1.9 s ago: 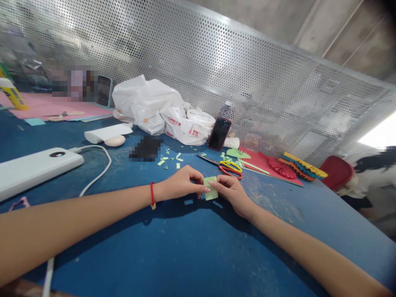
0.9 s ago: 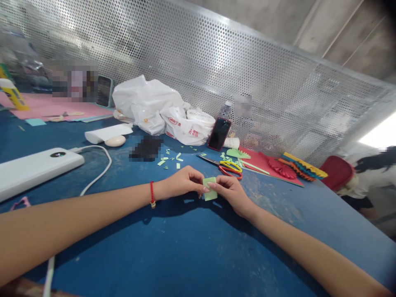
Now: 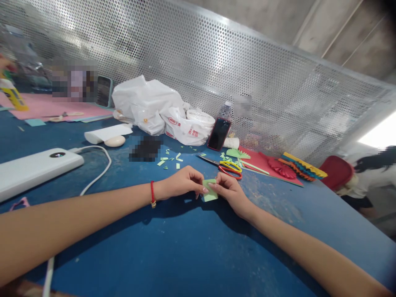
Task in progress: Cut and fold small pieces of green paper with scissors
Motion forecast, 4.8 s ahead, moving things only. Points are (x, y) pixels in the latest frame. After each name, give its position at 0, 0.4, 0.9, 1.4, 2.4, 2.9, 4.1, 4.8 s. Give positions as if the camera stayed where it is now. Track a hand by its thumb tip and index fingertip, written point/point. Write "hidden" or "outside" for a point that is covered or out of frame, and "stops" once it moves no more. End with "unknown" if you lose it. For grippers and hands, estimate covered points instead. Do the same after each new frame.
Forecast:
small light green paper piece: (210, 191) (212, 189) (209, 185) (208, 184) (210, 198) (210, 196) (205, 192) (202, 195)
left hand: (210, 192)/(203, 194) (210, 190)/(204, 193) (207, 186)/(203, 189) (209, 186)/(202, 190) (211, 199)/(199, 199) (211, 197)/(200, 198) (210, 174)/(199, 186) (213, 180)/(202, 189)
right hand: (209, 184)/(218, 188) (213, 182)/(217, 187) (210, 183)/(211, 186) (210, 181)/(214, 179) (209, 189)/(223, 198) (219, 177)/(225, 191) (211, 187)/(212, 191) (208, 193)/(211, 195)

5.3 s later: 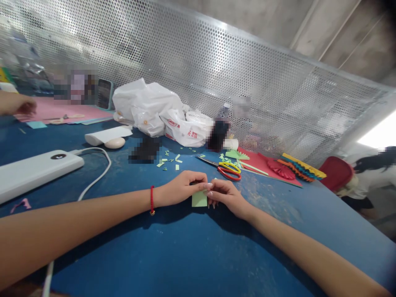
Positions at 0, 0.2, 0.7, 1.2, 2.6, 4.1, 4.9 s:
small light green paper piece: (199, 198) (199, 187) (200, 189) (202, 191) (198, 193) (205, 190) (196, 175)
left hand: (213, 186)/(203, 194) (207, 171)/(198, 182) (210, 176)/(207, 173) (205, 167)/(205, 181) (210, 179)/(201, 188) (209, 177)/(212, 164) (198, 160)/(200, 154)
right hand: (206, 194)/(208, 197) (205, 201)/(210, 205) (206, 194)/(205, 185) (207, 189)/(209, 191) (203, 194)/(206, 200) (210, 185)/(211, 190) (205, 199)/(209, 202)

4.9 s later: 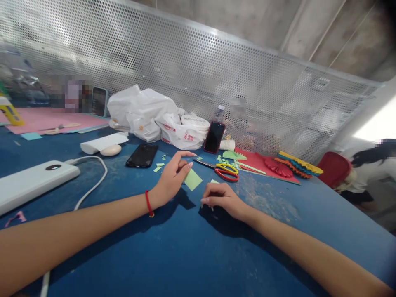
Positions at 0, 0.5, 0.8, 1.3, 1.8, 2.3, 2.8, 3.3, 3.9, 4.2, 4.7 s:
small light green paper piece: (192, 179) (204, 182) (204, 179) (202, 192) (204, 194) (207, 185) (207, 191) (206, 191) (206, 190) (205, 191) (201, 191)
left hand: (194, 164)/(196, 158) (204, 175)/(204, 172) (206, 180)/(197, 186) (210, 192)/(199, 198) (211, 198)/(202, 202) (206, 186)/(195, 191) (201, 194)/(205, 187) (200, 194)/(204, 184) (201, 194)/(205, 185) (198, 190)/(205, 185) (200, 191)/(206, 184)
right hand: (202, 202)/(206, 205) (207, 187)/(212, 190) (207, 183)/(214, 182) (203, 189)/(205, 201) (207, 187)/(207, 199) (212, 179)/(214, 188) (208, 184)/(217, 190) (210, 183)/(215, 192) (208, 181)/(217, 195) (209, 188)/(216, 199) (217, 176)/(225, 189)

